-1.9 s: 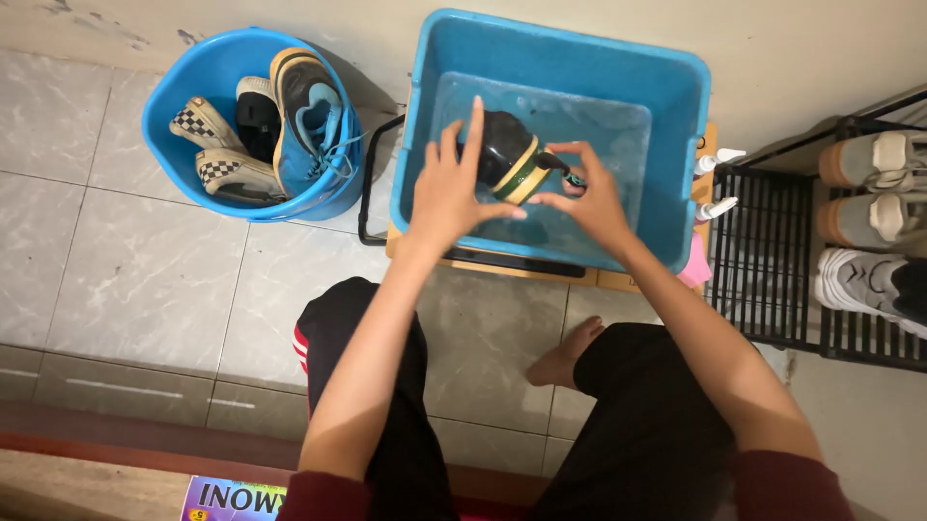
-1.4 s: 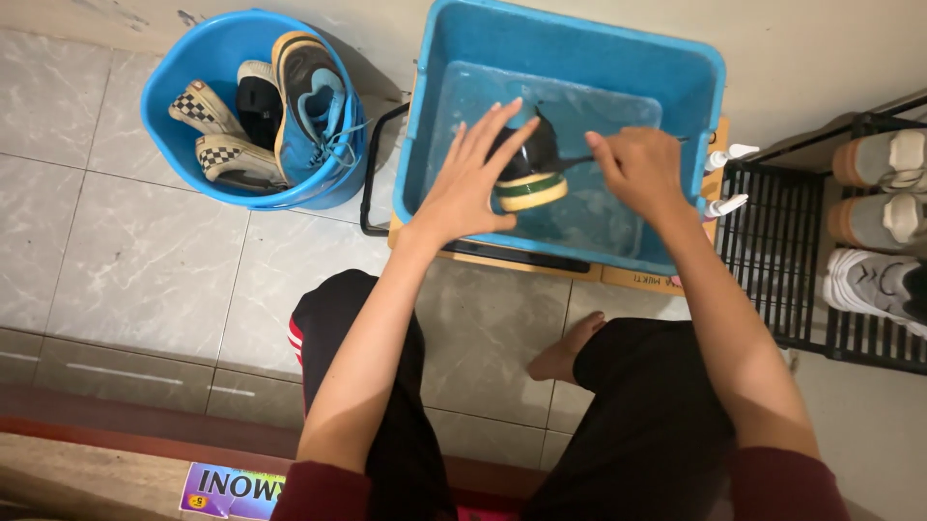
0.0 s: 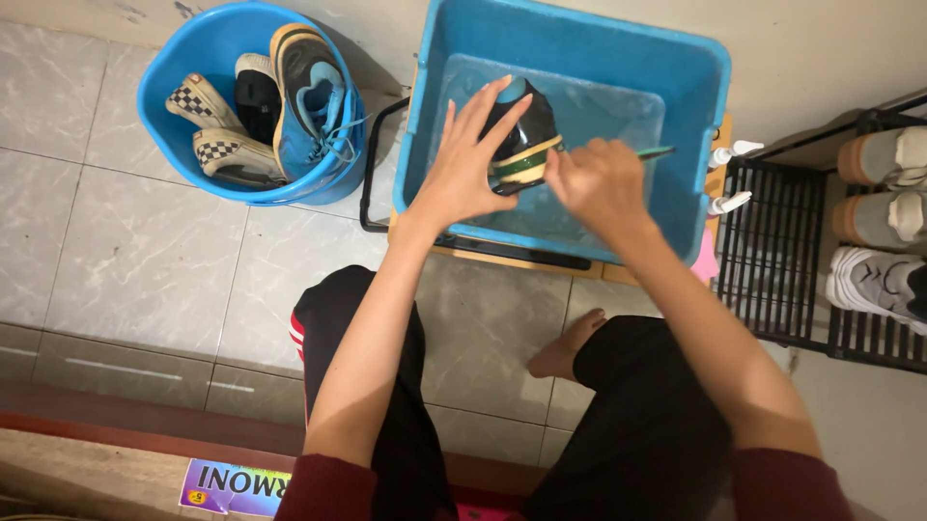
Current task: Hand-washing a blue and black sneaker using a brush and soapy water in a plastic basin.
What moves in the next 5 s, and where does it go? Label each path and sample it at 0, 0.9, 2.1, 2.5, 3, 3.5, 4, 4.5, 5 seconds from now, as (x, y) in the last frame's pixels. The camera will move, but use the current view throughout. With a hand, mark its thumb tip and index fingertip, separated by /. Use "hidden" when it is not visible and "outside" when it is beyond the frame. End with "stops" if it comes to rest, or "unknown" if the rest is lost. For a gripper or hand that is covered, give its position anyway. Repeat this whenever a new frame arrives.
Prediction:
blue and black sneaker: (521, 137) (514, 132) (509, 138) (505, 138) (499, 139) (496, 140) (496, 138) (491, 138) (487, 139)
black and teal toothbrush: (579, 162) (595, 168) (546, 148) (562, 121) (584, 182) (579, 191) (578, 190) (603, 147) (520, 149)
left hand: (521, 199)/(529, 99) (508, 191)/(512, 92) (505, 195)/(487, 79) (500, 194)/(476, 77) (484, 200)/(473, 79) (481, 198)/(481, 84) (478, 197)/(489, 93) (477, 196)/(482, 90) (471, 198)/(471, 87)
right hand: (555, 147)/(578, 186) (608, 185)/(608, 186) (547, 150)/(557, 162) (566, 138)/(569, 156) (599, 199)/(599, 194) (594, 206)/(591, 199) (592, 208)/(589, 199) (605, 156)/(613, 172) (522, 154)/(532, 168)

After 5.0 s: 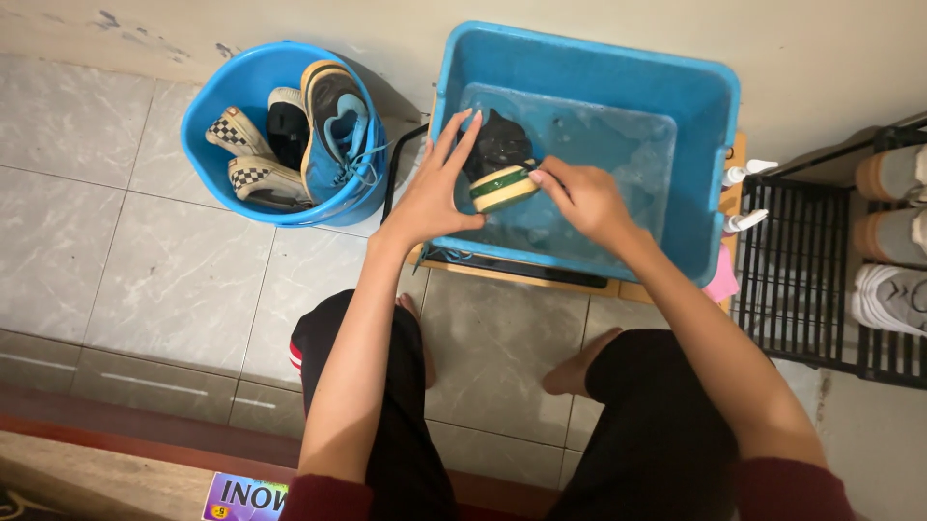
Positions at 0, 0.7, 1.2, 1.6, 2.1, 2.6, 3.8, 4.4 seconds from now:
blue and black sneaker: (501, 161) (500, 162) (494, 160) (493, 166) (495, 169) (495, 166) (488, 171) (479, 173)
black and teal toothbrush: (533, 169) (539, 158) (544, 166) (597, 190) (541, 184) (539, 163) (538, 186) (544, 171)
left hand: (486, 217)/(486, 113) (485, 219)/(486, 116) (478, 218)/(475, 112) (473, 223)/(483, 120) (475, 223)/(487, 122) (470, 220)/(476, 119) (456, 224)/(466, 126) (447, 227)/(447, 130)
right hand: (535, 174)/(545, 188) (538, 169)/(550, 186) (549, 179)/(547, 208) (605, 211)/(610, 213) (533, 188)/(532, 188) (542, 179)/(542, 194) (537, 201)/(530, 198) (547, 190)/(546, 190)

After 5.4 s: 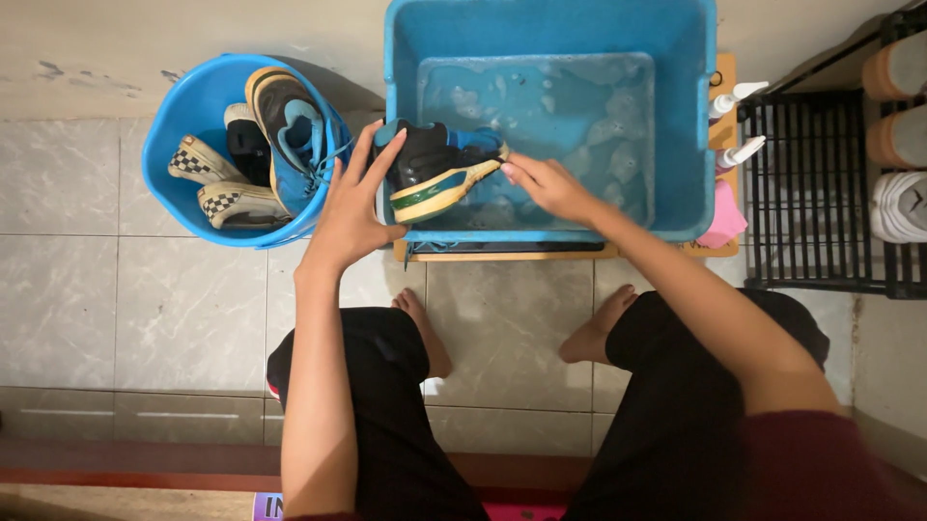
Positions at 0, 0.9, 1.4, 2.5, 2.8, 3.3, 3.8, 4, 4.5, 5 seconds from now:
blue and black sneaker: (437, 169) (444, 155) (458, 146) (477, 129) (503, 132) (515, 134) (516, 136) (515, 139) (504, 126) (518, 102)
black and teal toothbrush: (501, 159) (572, 135) (494, 160) (574, 115) (546, 158) (565, 131) (562, 130) (550, 99) (584, 98) (606, 36)
left hand: (403, 228)/(410, 128) (429, 216)/(407, 114) (455, 205)/(423, 101) (499, 178)/(443, 84) (523, 188)/(458, 81) (531, 192)/(467, 82) (531, 193)/(469, 83) (529, 197)/(471, 87) (533, 165)/(477, 77) (481, 114)/(461, 64)
right hand: (509, 169)/(509, 182) (589, 160)/(589, 152) (511, 175)/(517, 179) (587, 131)/(587, 147) (559, 158)/(564, 162) (572, 138)/(580, 145) (567, 138)/(586, 146) (562, 123)/(574, 133) (521, 161)/(544, 113) (522, 140)/(554, 53)

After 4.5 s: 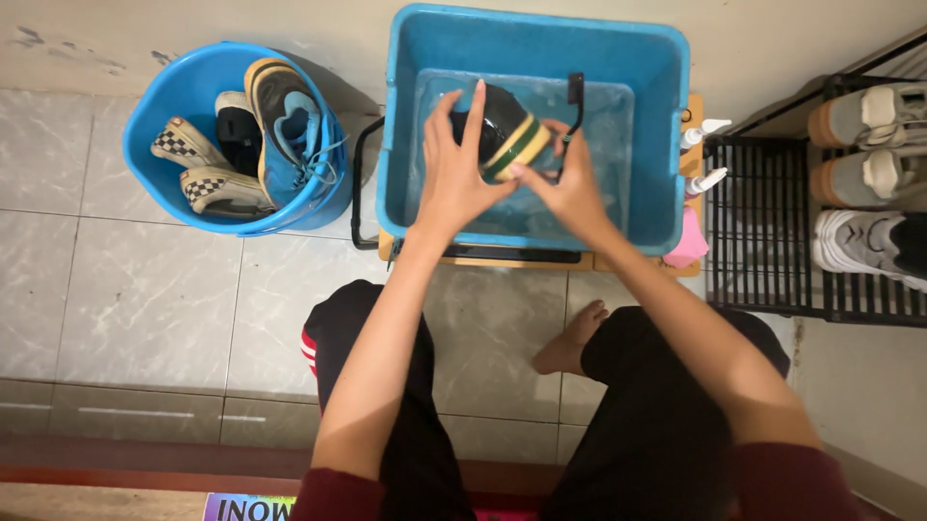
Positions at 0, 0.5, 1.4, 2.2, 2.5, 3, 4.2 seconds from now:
blue and black sneaker: (501, 135) (516, 113) (483, 144) (478, 156) (468, 156) (472, 153) (475, 160)
black and teal toothbrush: (575, 116) (599, 62) (497, 48) (520, 83) (586, 130) (546, 123) (549, 140)
left hand: (524, 175)/(480, 86) (482, 120)/(468, 73) (490, 153)/(440, 85) (487, 210)/(434, 94) (475, 203)/(418, 100) (483, 198)/(414, 102) (482, 203)/(418, 108)
right hand: (514, 168)/(538, 126) (518, 148)/(551, 73) (462, 118)/(497, 101) (485, 124)/(499, 113) (582, 154)/(590, 149) (555, 148)/(553, 155) (557, 160)/(554, 168)

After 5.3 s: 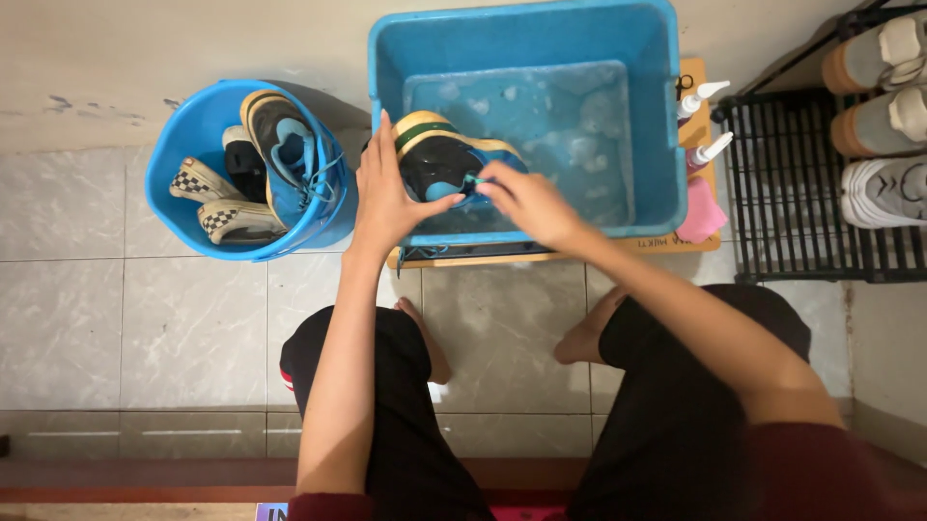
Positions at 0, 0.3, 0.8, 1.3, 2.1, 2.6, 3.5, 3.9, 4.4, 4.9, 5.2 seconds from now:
blue and black sneaker: (446, 159) (447, 158) (454, 159) (465, 156) (454, 165) (448, 166) (457, 166) stops
black and teal toothbrush: (471, 178) (465, 146) (508, 152) (561, 128) (471, 149) (478, 142) (566, 119) (555, 114) (471, 185) (506, 162) (528, 149)
left hand: (465, 199)/(381, 109) (469, 199)/(378, 106) (471, 199)/(382, 104) (478, 198)/(401, 102) (465, 216)/(410, 113) (459, 218)/(405, 118) (457, 217)/(399, 120) (463, 211)/(400, 114) (457, 202)/(388, 119) (449, 196)/(387, 119) (447, 191)/(383, 119)
right hand: (484, 188)/(479, 182) (481, 169)/(481, 165) (518, 171)/(519, 182) (571, 154)/(579, 148) (485, 170)/(483, 171) (493, 169)/(491, 174) (582, 144)/(585, 138) (573, 137)/(579, 136) (489, 198)/(487, 194) (519, 184)/(524, 200) (547, 167)/(538, 172)

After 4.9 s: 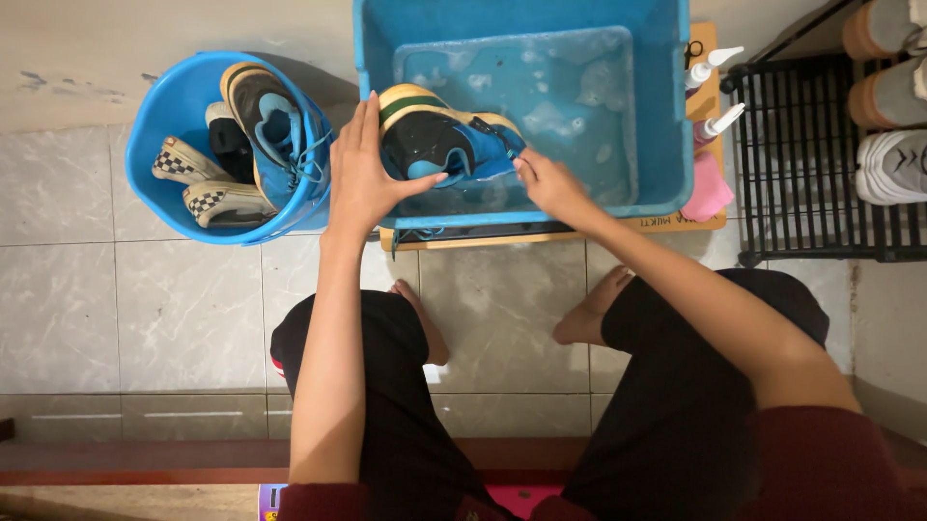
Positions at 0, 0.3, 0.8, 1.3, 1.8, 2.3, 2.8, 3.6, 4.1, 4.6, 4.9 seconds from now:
black and teal toothbrush: (503, 139) (526, 124) (575, 126) (467, 134) (518, 134) (582, 106) (499, 130) (522, 136) (560, 114) (536, 154) (537, 152)
left hand: (442, 176)/(374, 93) (440, 171)/(370, 93) (444, 151)/(373, 94) (445, 130)/(363, 95) (450, 133)/(369, 97) (442, 131)/(362, 106) (435, 124)/(365, 113) (431, 122)/(364, 121) (450, 169)/(370, 108) (440, 165)/(372, 115) (438, 170)/(372, 120)
right hand: (517, 162)/(522, 179) (546, 143)/(537, 149) (591, 152)/(592, 160) (481, 158)/(481, 181) (523, 154)/(524, 169) (582, 135)/(592, 133) (506, 148)/(504, 168) (529, 155)/(532, 170) (570, 137)/(580, 143) (552, 158)/(554, 172) (560, 173)/(560, 176)

